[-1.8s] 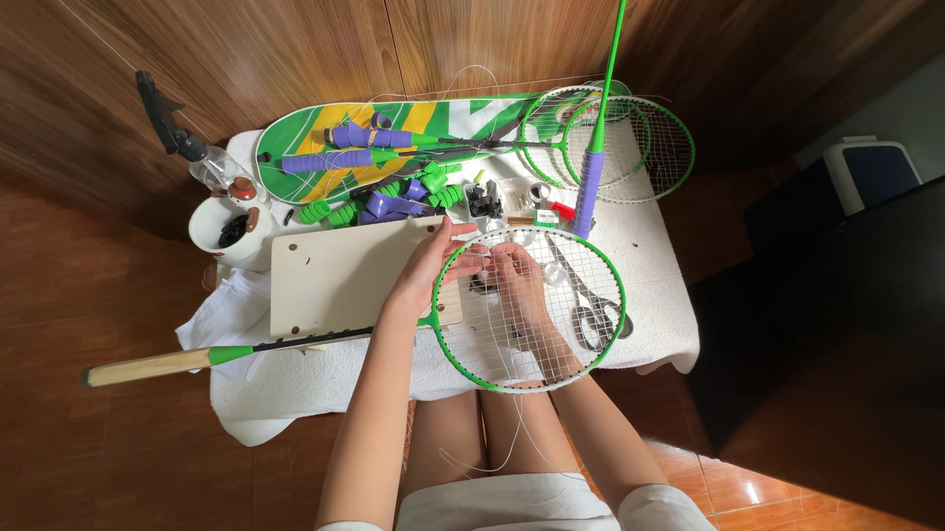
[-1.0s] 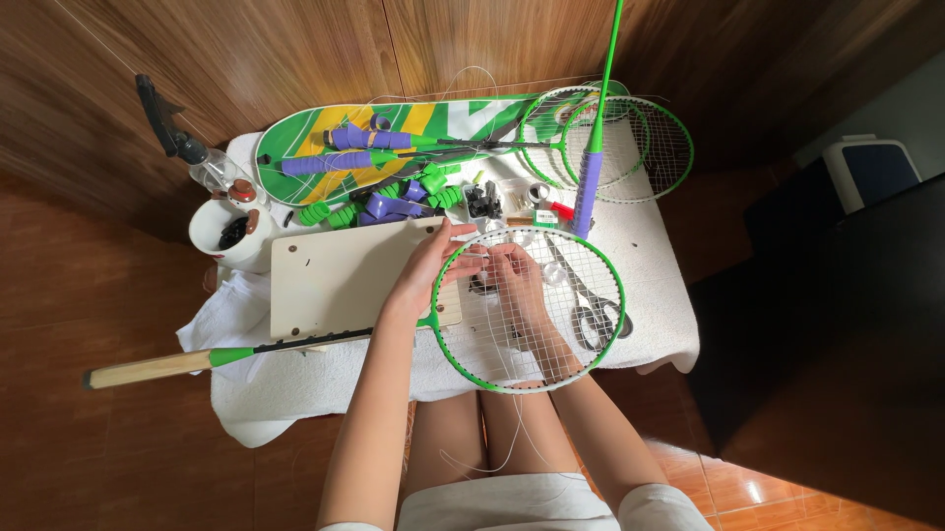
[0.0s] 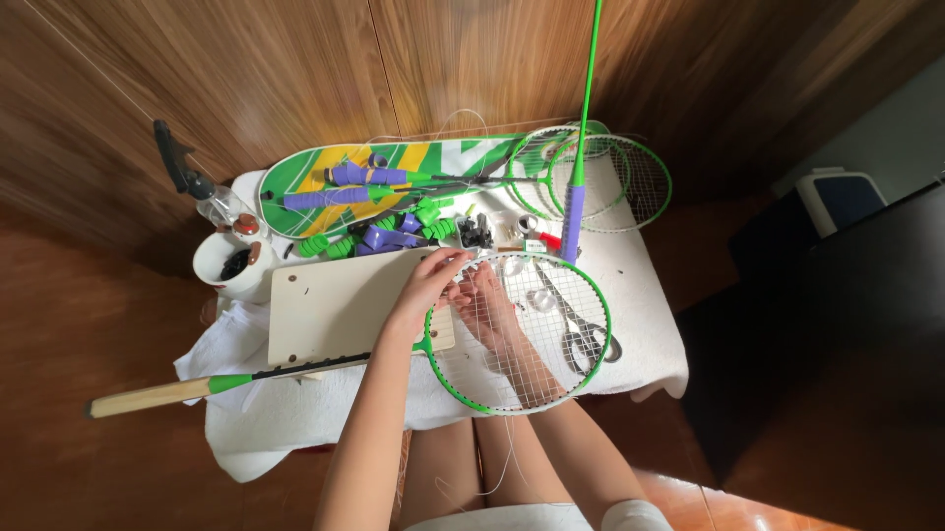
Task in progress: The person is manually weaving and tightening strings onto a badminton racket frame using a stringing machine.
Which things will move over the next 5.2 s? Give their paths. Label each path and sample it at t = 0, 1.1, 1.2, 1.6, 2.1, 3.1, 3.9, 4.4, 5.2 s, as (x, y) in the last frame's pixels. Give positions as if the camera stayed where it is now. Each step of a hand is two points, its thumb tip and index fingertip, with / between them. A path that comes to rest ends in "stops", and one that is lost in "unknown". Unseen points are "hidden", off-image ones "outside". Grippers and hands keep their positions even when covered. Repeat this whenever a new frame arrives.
white racket string: (470, 274) (472, 248) (468, 248) (505, 218) (731, 174) (624, 188) (482, 238) (497, 206) (496, 239)
left hand: (463, 257)/(471, 256) (467, 248)/(460, 240) (461, 262)/(451, 248) (453, 282)/(458, 282) (450, 279)/(451, 294) (453, 283)/(451, 296) (452, 277)/(450, 288) (454, 277)/(449, 291) (483, 209)/(491, 221)
right hand: (484, 266)/(471, 266) (476, 251)/(469, 238) (471, 247)/(464, 241) (548, 177)/(532, 184) outside (651, 175)/(640, 175) (494, 237)/(482, 232) (509, 197)/(504, 200) (561, 259)/(561, 251)

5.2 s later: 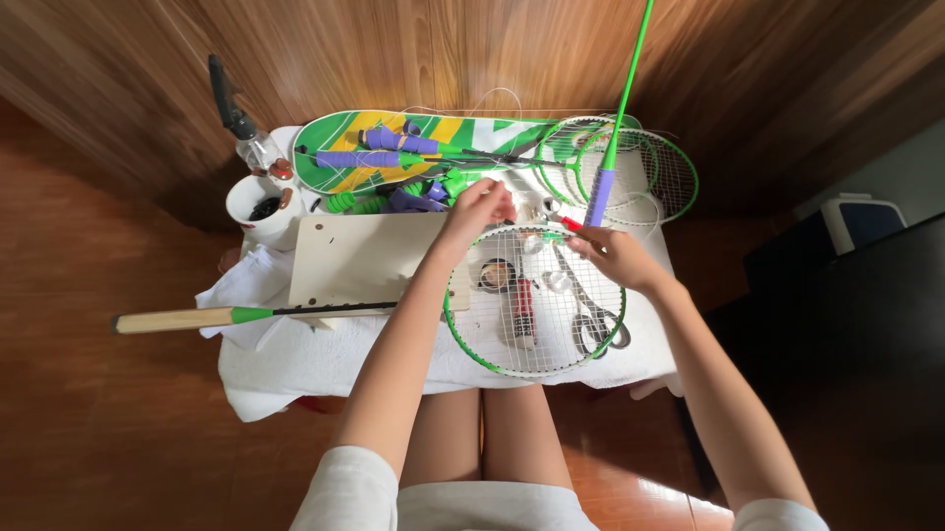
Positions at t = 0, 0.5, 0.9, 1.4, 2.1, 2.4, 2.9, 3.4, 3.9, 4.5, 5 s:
white racket string: (509, 218) (497, 212) (500, 219) (514, 234) (515, 232) (515, 234) (513, 227) (502, 227) (496, 215) stops
left hand: (501, 188)/(507, 201) (493, 202)/(490, 208) (492, 209)/(490, 209) (491, 208)/(492, 206) (492, 208)/(493, 207) (492, 209)/(493, 207) (492, 210)/(493, 209) (491, 209)/(491, 206) (416, 294)/(410, 276) (446, 443)/(455, 440) (460, 430)/(469, 430)
right hand: (572, 244)/(572, 238) (569, 237)/(562, 255) (568, 280)/(555, 274) (545, 318)/(513, 321) (545, 289)/(512, 290) (536, 282)/(509, 283) (535, 265)/(509, 267) (525, 255)/(505, 240) (507, 216)/(492, 206) (496, 213)/(489, 213) (496, 211)/(492, 211)

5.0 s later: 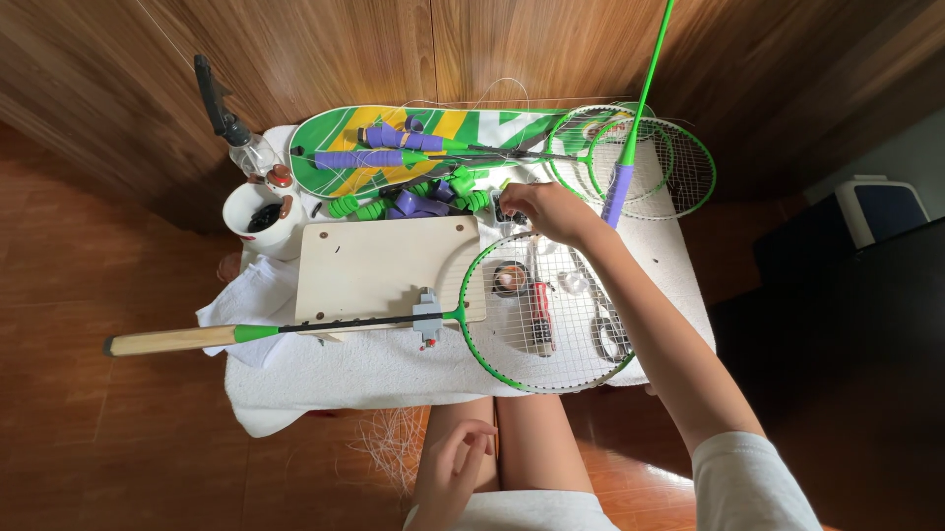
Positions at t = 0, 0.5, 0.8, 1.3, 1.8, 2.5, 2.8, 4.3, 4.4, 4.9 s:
left hand: (482, 436)/(491, 435) (484, 434)/(492, 434) (458, 376)/(461, 371) (498, 230)/(497, 229) (499, 227)/(496, 242) (491, 230)/(491, 250) (492, 231)/(491, 250) (492, 231)/(492, 248) (492, 231)/(492, 248) (490, 231)/(507, 238)
right hand: (510, 206)/(504, 206) (501, 232)/(500, 229) (506, 214)/(503, 210) (508, 206)/(501, 204) (506, 213)/(502, 209) (505, 220)/(502, 220) (505, 222)/(503, 221) (509, 222)/(507, 223) (510, 222)/(510, 222) (505, 220)/(502, 220)

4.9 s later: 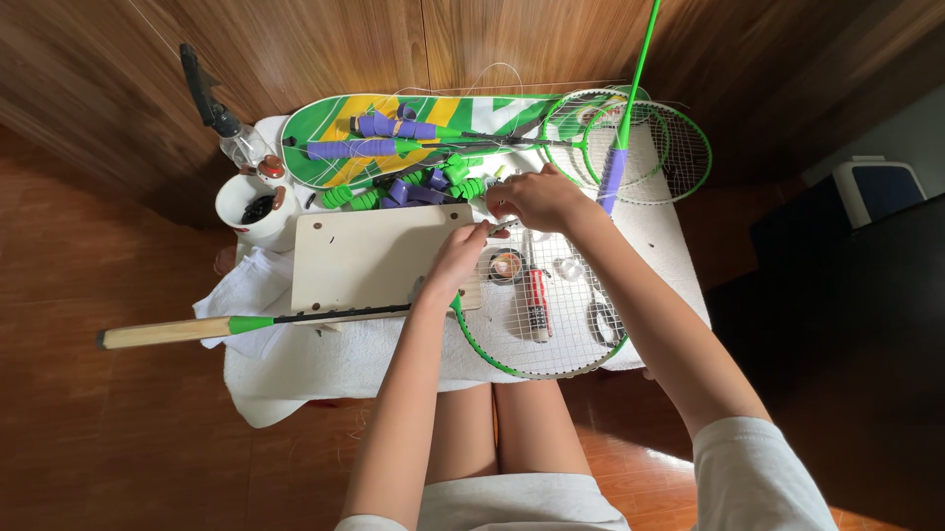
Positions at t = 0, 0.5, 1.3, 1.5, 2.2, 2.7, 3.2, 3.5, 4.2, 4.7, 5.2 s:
white racket string: (492, 218) (492, 220) (493, 220) (493, 220) (491, 224) (492, 224) (492, 223) (488, 221) (493, 221) (490, 227) (497, 245)
right hand: (500, 211)/(497, 212) (500, 216)/(499, 219) (509, 208)/(495, 216) (508, 209)/(500, 218) (499, 239)/(496, 223) (501, 223)/(500, 222) (500, 218)/(497, 216) (509, 216)/(496, 222) (512, 213)/(501, 216) (641, 272)/(628, 274) (502, 249)/(503, 245)

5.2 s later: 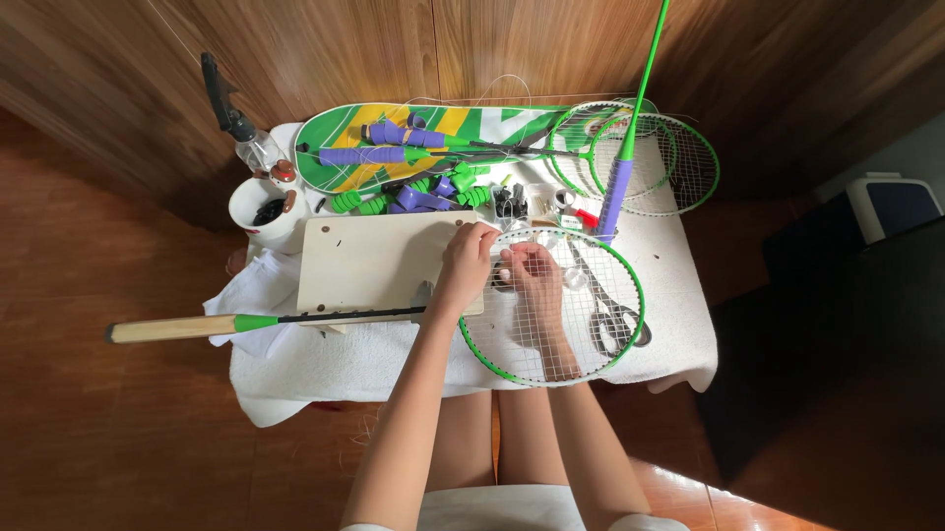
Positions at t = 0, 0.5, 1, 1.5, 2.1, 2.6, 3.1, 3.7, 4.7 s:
white racket string: (503, 251) (508, 249) (505, 272) (536, 277) (510, 294) (526, 289) (508, 256) (507, 256) (492, 251)
left hand: (491, 234)/(493, 233) (492, 233)/(494, 233) (495, 234)/(496, 233) (479, 244)/(479, 226) (477, 380)/(489, 368) (518, 295)/(530, 287) (510, 291)/(512, 268) (483, 283)/(507, 268) (470, 290)/(497, 263)
right hand: (508, 255)/(509, 250) (513, 250)/(511, 250) (510, 284)/(506, 284) (573, 283)/(561, 278) (520, 303)/(515, 302) (635, 443)/(613, 438) (515, 255)/(512, 249) (511, 251)/(506, 244) (498, 261)/(489, 244)

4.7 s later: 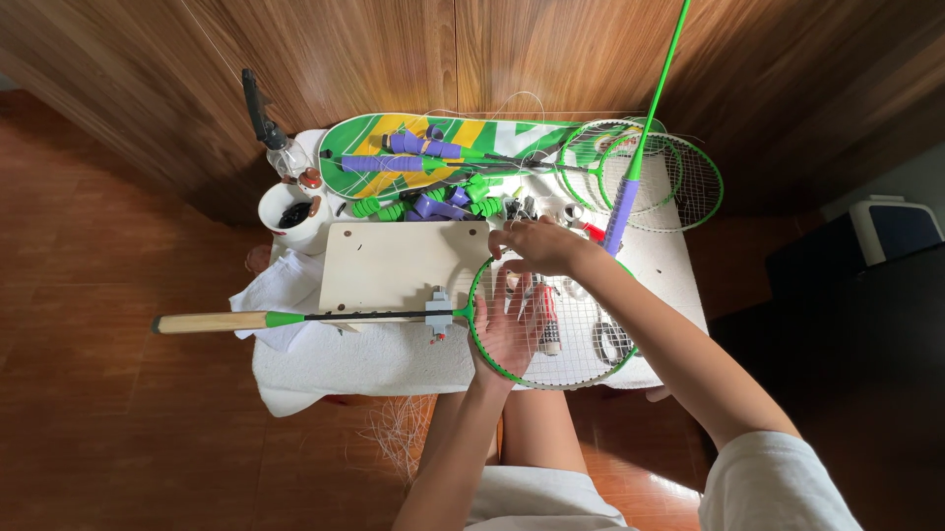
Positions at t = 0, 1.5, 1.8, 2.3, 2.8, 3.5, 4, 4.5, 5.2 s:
left hand: (476, 296)/(503, 271) (471, 297)/(496, 271) (470, 297)/(499, 270) (464, 301)/(501, 270) stops
right hand: (504, 270)/(496, 253) (507, 271)/(507, 265) (510, 282)/(510, 267) (515, 261)/(507, 242) (506, 272)/(502, 259) (506, 273)/(487, 259) (503, 271)/(488, 258) (500, 274)/(503, 266) (514, 284)/(505, 270)

